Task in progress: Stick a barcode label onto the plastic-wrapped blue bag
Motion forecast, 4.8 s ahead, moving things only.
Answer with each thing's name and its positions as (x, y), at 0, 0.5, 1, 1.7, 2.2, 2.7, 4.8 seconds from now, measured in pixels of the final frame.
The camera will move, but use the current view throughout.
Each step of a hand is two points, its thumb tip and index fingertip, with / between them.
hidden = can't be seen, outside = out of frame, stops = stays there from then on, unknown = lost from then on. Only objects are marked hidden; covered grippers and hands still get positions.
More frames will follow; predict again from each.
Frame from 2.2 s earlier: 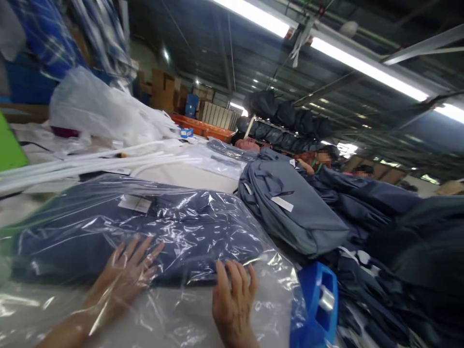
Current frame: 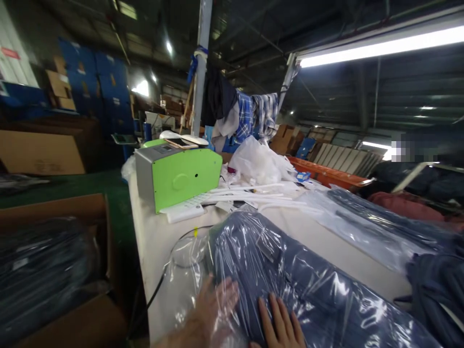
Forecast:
plastic-wrapped blue bag: (304, 285) (307, 286) (313, 301) (307, 324) (291, 315) (283, 306) (250, 255)
left hand: (228, 317)/(240, 296) (153, 273)/(154, 261) (209, 236)/(199, 233) (259, 294)/(262, 272) (253, 292)/(258, 271) (250, 292)/(257, 272) unknown
right hand: (251, 335)/(259, 301) (253, 335)/(261, 301) (249, 337)/(262, 303) (248, 344)/(257, 300) outside unknown

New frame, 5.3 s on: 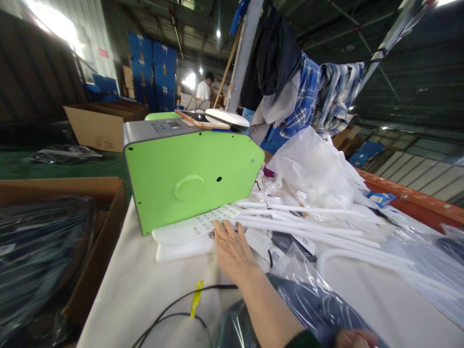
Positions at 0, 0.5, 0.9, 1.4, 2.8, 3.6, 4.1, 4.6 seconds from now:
plastic-wrapped blue bag: (304, 319) (273, 347) stops
white sheet of barcode labels: (257, 275) outside outside outside hidden hidden hidden hidden
right hand: (220, 241)/(212, 231) outside unknown

